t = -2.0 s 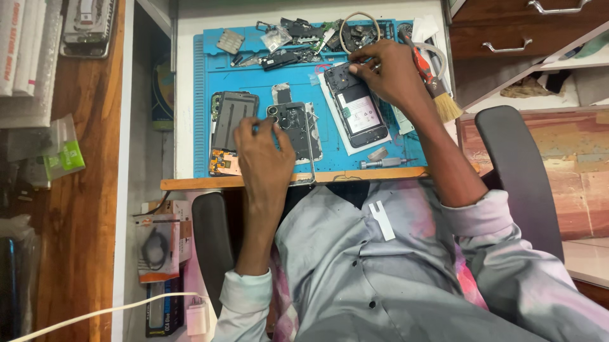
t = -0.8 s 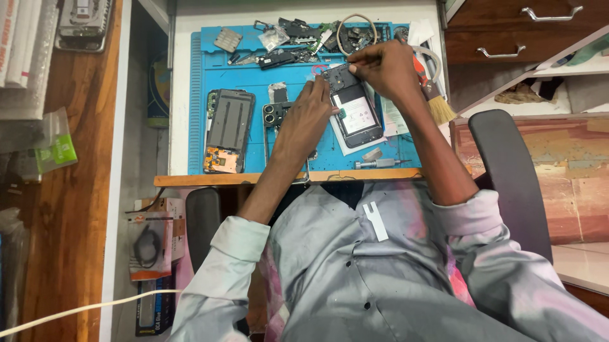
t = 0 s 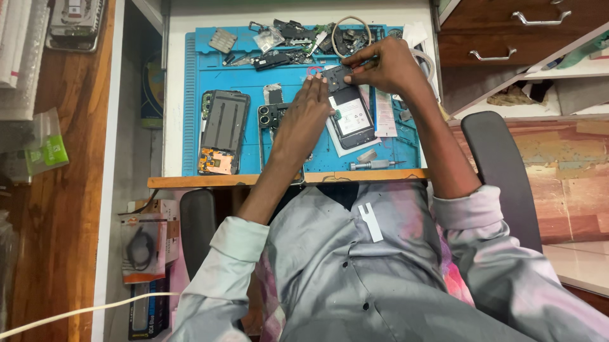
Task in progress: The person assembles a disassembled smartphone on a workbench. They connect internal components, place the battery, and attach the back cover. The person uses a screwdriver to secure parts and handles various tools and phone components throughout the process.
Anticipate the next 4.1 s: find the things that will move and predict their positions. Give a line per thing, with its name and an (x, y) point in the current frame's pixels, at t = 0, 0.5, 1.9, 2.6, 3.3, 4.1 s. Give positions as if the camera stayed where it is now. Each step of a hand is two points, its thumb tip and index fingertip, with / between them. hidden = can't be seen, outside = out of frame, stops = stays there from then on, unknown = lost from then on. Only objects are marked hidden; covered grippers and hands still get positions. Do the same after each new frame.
transparent back cover with camera rings: (267, 138) (267, 138) (267, 138) (267, 138) (289, 125) (350, 110)
left hand: (334, 111)/(323, 80) (331, 111)/(322, 80) (329, 113)/(321, 82) (331, 109)/(320, 78) (321, 150)/(281, 100) (364, 123)/(347, 78)
right hand: (349, 80)/(347, 62) (337, 75)/(348, 63) (351, 84)/(342, 58) (349, 89)/(341, 55) (385, 104)/(388, 81) (374, 103)/(375, 84)

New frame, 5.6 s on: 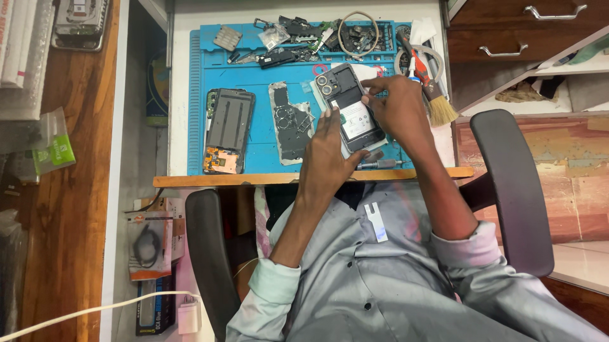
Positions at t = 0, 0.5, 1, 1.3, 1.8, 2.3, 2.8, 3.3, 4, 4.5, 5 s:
black smartphone with exposed battery and white padding sheet: (351, 109) (352, 110) (355, 108) (363, 101) (368, 138) (384, 128) (372, 163) (380, 175) (383, 162) (346, 175) (350, 181)
transparent back cover with camera rings: (350, 109) (350, 109) (353, 107) (361, 101) (366, 137) (381, 128) (366, 165) (375, 180) (378, 163) (342, 174) (348, 181)
left hand: (366, 153)/(333, 108) (367, 158)/(336, 111) (367, 157)/(336, 111) (347, 120)/(326, 96) (304, 86)/(325, 86) (333, 92)/(352, 85) (345, 157)/(347, 154) (337, 188)/(348, 165) (341, 180)/(343, 156) (308, 164)/(317, 149) (314, 157)/(324, 151)
right hand: (364, 99)/(364, 81) (365, 101)/(368, 89) (361, 99)/(362, 89) (383, 92)/(377, 83) (394, 134)/(387, 121) (410, 128)/(401, 110) (399, 130)/(378, 121) (411, 165)/(395, 153) (357, 168)/(380, 138) (379, 129)/(348, 125) (376, 140)/(353, 129)

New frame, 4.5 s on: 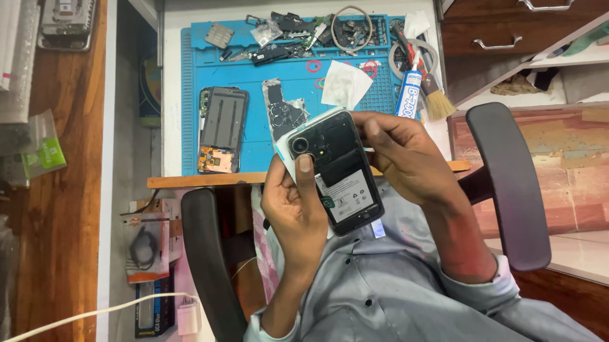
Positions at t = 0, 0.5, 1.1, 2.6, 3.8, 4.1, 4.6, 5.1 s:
black smartphone with exposed battery and white padding sheet: (338, 172) (344, 178) (347, 179) (348, 192) (352, 185) (351, 182) (350, 170) (352, 173)
transparent back cover with camera rings: (338, 172) (344, 178) (347, 179) (348, 192) (352, 185) (351, 182) (350, 170) (352, 173)
left hand: (303, 162)/(311, 147) (309, 155)/(319, 150) (330, 158)/(321, 140) (345, 175)/(321, 137) (339, 159)/(327, 129) (339, 154)/(329, 130) (341, 151)/(310, 108) (340, 150)/(296, 99)
right hand: (373, 126)/(343, 123) (371, 137)/(348, 127) (375, 162)/(357, 141) (375, 188)/(376, 156) (383, 173)/(374, 140) (380, 173)/(372, 142) (353, 139)/(349, 109) (351, 142)/(347, 111)

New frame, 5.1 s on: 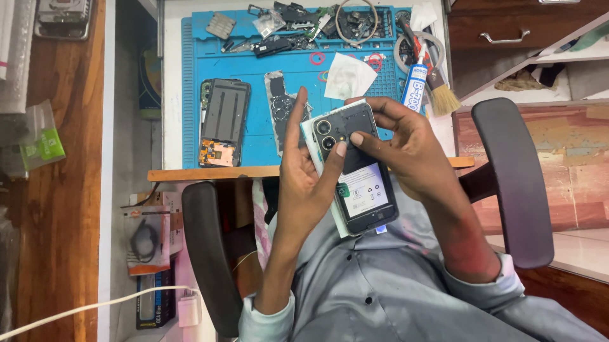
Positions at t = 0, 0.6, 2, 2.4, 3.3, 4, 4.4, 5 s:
black smartphone with exposed battery and white padding sheet: (355, 169) (349, 165) (351, 167) (353, 169) (342, 160) (328, 139) (305, 128) (303, 139)
transparent back cover with camera rings: (355, 169) (349, 165) (351, 167) (353, 169) (342, 160) (328, 139) (305, 128) (303, 139)
left hand: (344, 146)/(299, 92) (340, 139)/(295, 83) (343, 140)/(324, 99) (344, 143)/(332, 106) (328, 128)/(302, 86) (302, 125)/(264, 85) (275, 131)/(224, 106) (271, 149)/(222, 128)
right hand: (355, 138)/(351, 106) (349, 138)/(343, 106) (344, 133)/(344, 108) (347, 135)/(347, 111) (338, 120)/(332, 103) (367, 133)/(342, 123) (386, 149)/(361, 111) (382, 147)/(361, 115)

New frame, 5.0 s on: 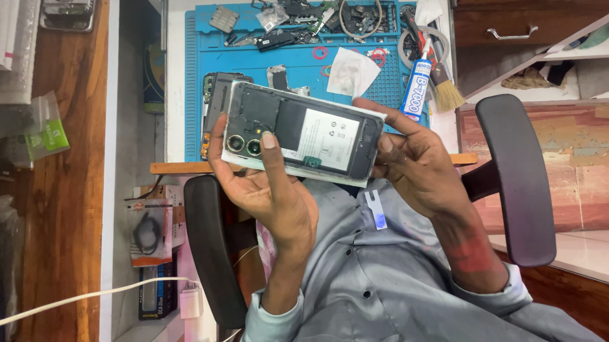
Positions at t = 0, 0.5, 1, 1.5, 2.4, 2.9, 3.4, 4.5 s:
black smartphone with exposed battery and white padding sheet: (304, 131) (306, 130) (360, 123) (378, 160) (377, 161) (374, 180) (360, 174) (354, 166)
transparent back cover with camera rings: (304, 131) (306, 130) (360, 123) (378, 160) (377, 161) (374, 180) (360, 174) (354, 166)
left hand: (272, 139)/(223, 118) (277, 139)/(228, 125) (329, 168)/(286, 133) (361, 192)/(352, 163) (374, 201)/(359, 160) (371, 185)/(329, 116) (355, 174)/(309, 114) (317, 145)/(336, 124)
right hand: (383, 141)/(363, 109) (355, 164)/(346, 123) (424, 117)/(415, 88) (451, 131)/(412, 127) (433, 98)/(417, 121) (423, 114)/(401, 124) (396, 149)/(371, 136) (391, 138)/(368, 126)

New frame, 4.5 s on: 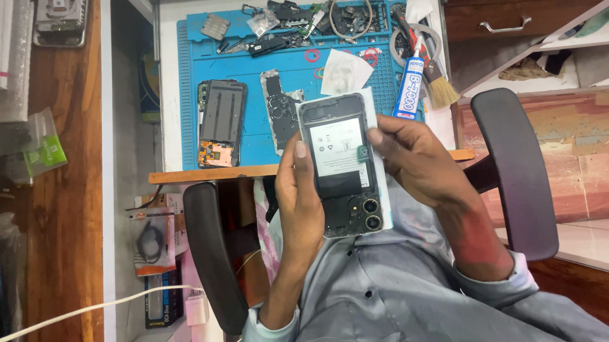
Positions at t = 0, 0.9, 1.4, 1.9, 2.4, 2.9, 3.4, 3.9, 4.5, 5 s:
black smartphone with exposed battery and white padding sheet: (341, 165) (366, 150) (337, 127) (328, 127) (330, 128) (331, 127) (328, 127) (324, 127) (327, 130) (315, 137)
transparent back cover with camera rings: (341, 165) (366, 150) (337, 127) (328, 127) (330, 128) (331, 127) (328, 127) (324, 127) (327, 130) (315, 137)
left hand: (299, 147)/(321, 125) (334, 162)/(340, 133) (312, 151)/(310, 118) (316, 160)/(298, 126) (324, 164)/(300, 129) (331, 172)/(299, 136) (330, 175)/(295, 139) (327, 181)/(292, 141) (332, 184)/(298, 145) (341, 177)/(289, 142)
right hand: (376, 136)/(354, 125) (403, 124)/(378, 104) (382, 143)/(357, 114) (364, 157)/(353, 110) (363, 160)/(354, 112) (365, 168)/(362, 99) (360, 166)/(359, 102) (366, 164)/(358, 110) (366, 163)/(360, 111) (351, 164)/(353, 116)

